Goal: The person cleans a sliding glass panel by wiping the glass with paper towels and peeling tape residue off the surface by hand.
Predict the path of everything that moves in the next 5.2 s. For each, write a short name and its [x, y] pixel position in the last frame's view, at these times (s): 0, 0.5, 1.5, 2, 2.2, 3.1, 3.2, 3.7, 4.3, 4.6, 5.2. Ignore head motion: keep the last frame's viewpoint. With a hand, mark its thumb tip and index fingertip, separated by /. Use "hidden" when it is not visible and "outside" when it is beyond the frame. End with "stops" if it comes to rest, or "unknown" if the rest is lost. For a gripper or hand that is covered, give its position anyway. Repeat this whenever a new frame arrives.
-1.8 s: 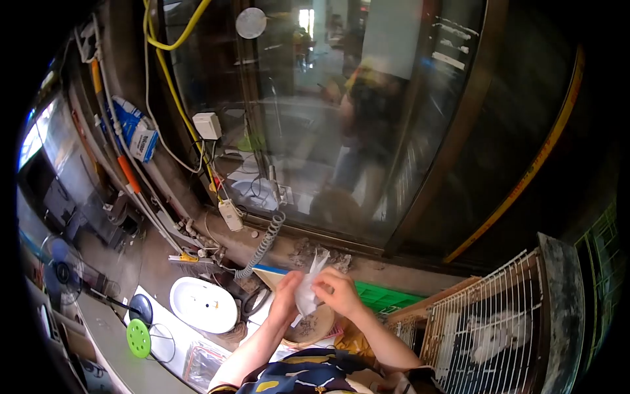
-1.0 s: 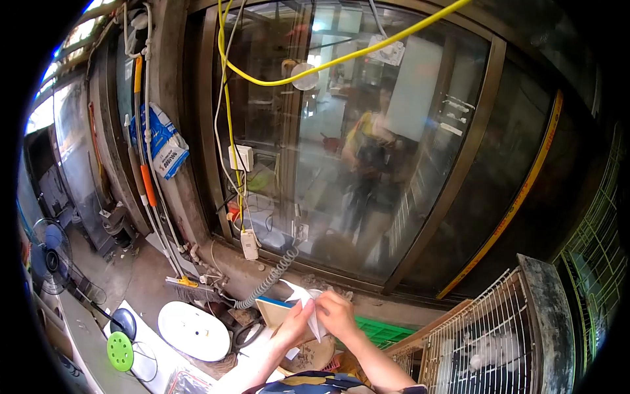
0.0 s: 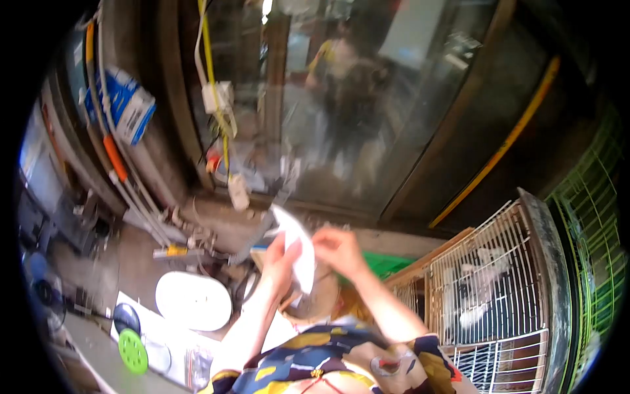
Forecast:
white paper towel: [299, 248] [298, 236] [330, 217] [340, 215] [333, 216] [388, 195] [396, 190] [514, 110] [474, 21] [461, 11] outside
folded white paper towel: hidden hidden hidden hidden hidden [393, 253] [400, 256] [399, 189] [434, 139] [422, 144] [364, 156]
left hand: [298, 243]/[301, 237] [301, 243]/[299, 227] [330, 211]/[332, 195] [328, 217]/[322, 203] [325, 216]/[321, 200] [383, 255]/[391, 246] [396, 255]/[404, 244] [389, 191]/[401, 178] [426, 141]/[434, 129] [413, 145]/[423, 132] [365, 158]/[360, 149]
right hand: [312, 249]/[311, 243] [316, 233]/[315, 229] [350, 208]/[344, 205] [364, 195]/[361, 191] [343, 214]/[343, 198] [409, 181]/[397, 166] [417, 179]/[406, 160] [528, 119]/[531, 99] [460, 19]/[469, 3] [447, 10]/outside outside

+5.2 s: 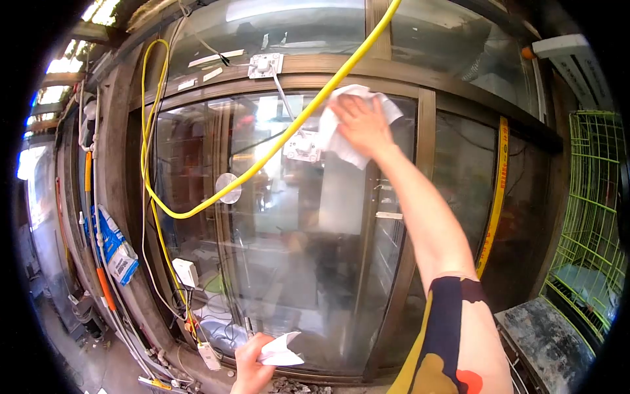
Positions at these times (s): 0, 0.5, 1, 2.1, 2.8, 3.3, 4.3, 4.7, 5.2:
white paper towel: [354, 120] [394, 80] [353, 88] [365, 86] [436, 79] [502, 111] [482, 125] [457, 119] [494, 132]
folded white paper towel: [281, 351] [274, 335] [333, 291] [433, 223] [438, 221] stops
left hand: [282, 352]/[275, 346] [263, 344]/[265, 323] [325, 298]/[328, 285] [427, 214]/[429, 210] [422, 216]/[429, 210] stops
right hand: [338, 125]/[333, 102] [378, 82]/[387, 66] [354, 89]/[356, 64] [364, 87]/[365, 60] [420, 84]/[429, 68] [493, 103]/[501, 93] [477, 125]/[486, 115] [449, 119]/[449, 102] [486, 128]/[495, 122]

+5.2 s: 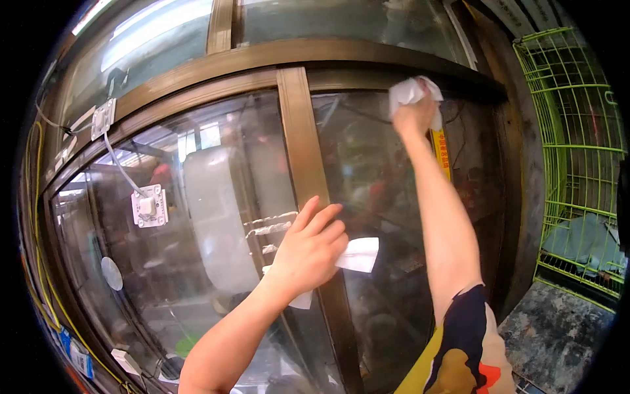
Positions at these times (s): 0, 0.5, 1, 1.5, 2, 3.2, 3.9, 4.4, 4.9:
white paper towel: [413, 97] [382, 95] [437, 122] [432, 106] [439, 154] [447, 239] [427, 361] [425, 377] outside
folded white paper towel: [358, 254] [358, 255] [359, 253] [358, 253] [358, 254] [356, 252] [284, 212] [294, 250] [307, 297]
left hand: [330, 255]/[337, 244] [329, 253]/[337, 244] [332, 250]/[338, 243] [332, 253]/[339, 244] [333, 250]/[339, 243] [337, 245]/[346, 234] [269, 228]/[274, 210] [342, 251]/[339, 217] [352, 257]/[330, 228]
right hand: [401, 95]/[412, 83] [375, 95]/[379, 72] [423, 122]/[441, 107] [419, 111]/[438, 90] [429, 150]/[451, 139] [439, 236]/[457, 222] [426, 351]/[436, 352] [428, 371]/[425, 373] [382, 392]/[373, 393]

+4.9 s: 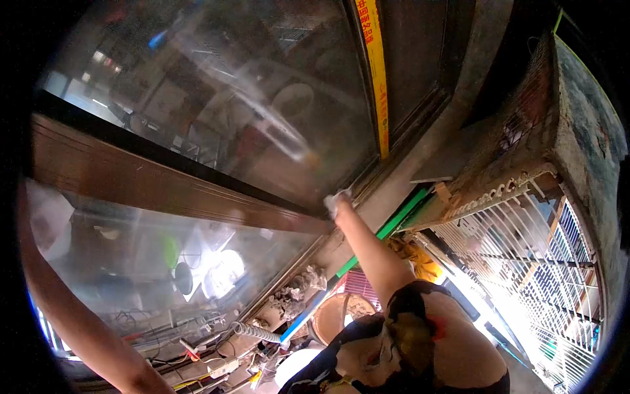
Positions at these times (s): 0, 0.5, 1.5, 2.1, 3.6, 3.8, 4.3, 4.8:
white paper towel: [336, 201] [362, 171] [323, 169] hidden hidden hidden hidden hidden
right hand: [341, 187]/[332, 190] [362, 166]/[362, 165] [330, 153]/[331, 140] unknown

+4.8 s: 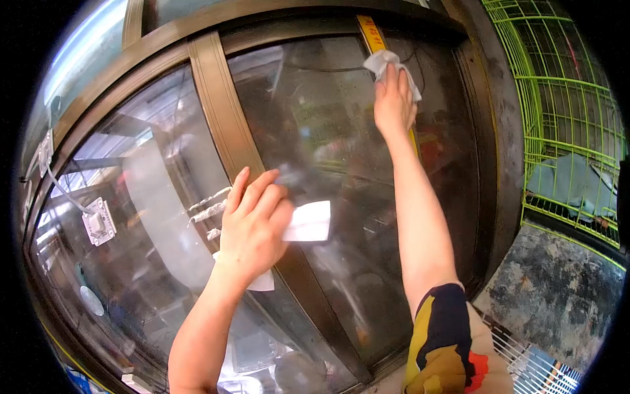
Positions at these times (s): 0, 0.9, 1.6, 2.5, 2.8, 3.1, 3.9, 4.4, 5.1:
white paper towel: [390, 71] [410, 153] [368, 44] [374, 58] [368, 42] [399, 126] [422, 270] [423, 292] [422, 332]
folded white paper towel: [308, 222] [308, 222] [308, 221] [308, 221] [308, 220] [309, 221] [301, 215] [248, 274] hidden
left hand: [280, 220]/[285, 208] [279, 220]/[284, 210] [278, 220]/[284, 211] [279, 221]/[284, 209] [277, 219]/[284, 207] [281, 218]/[287, 208] [274, 213]/[284, 195] [270, 209]/[266, 185] [284, 214]/[277, 189]
right hand: [378, 84]/[392, 66] [426, 146]/[415, 131] [360, 46]/[379, 37] [366, 57]/[385, 54] [364, 47]/[376, 40] [390, 130]/[406, 124] [415, 267]/[429, 257] [419, 288]/[431, 278] [420, 328]/[427, 322]

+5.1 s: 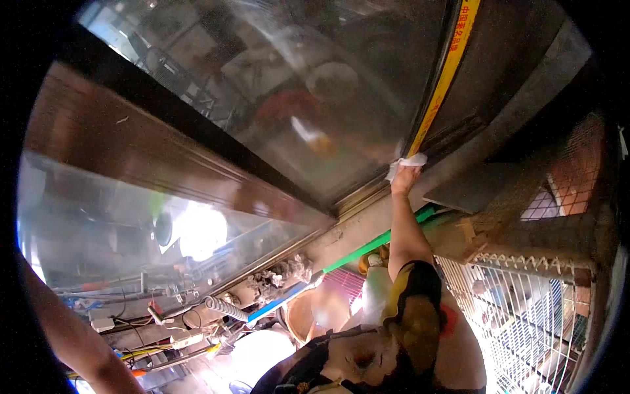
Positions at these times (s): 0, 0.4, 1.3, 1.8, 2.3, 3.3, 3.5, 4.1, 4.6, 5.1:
white paper towel: [407, 164] [396, 185] [401, 168] [403, 160] [393, 167] [416, 93] outside [331, 90] [337, 112] [319, 72]
right hand: [404, 159]/[414, 153] [407, 177]/[401, 169] unknown

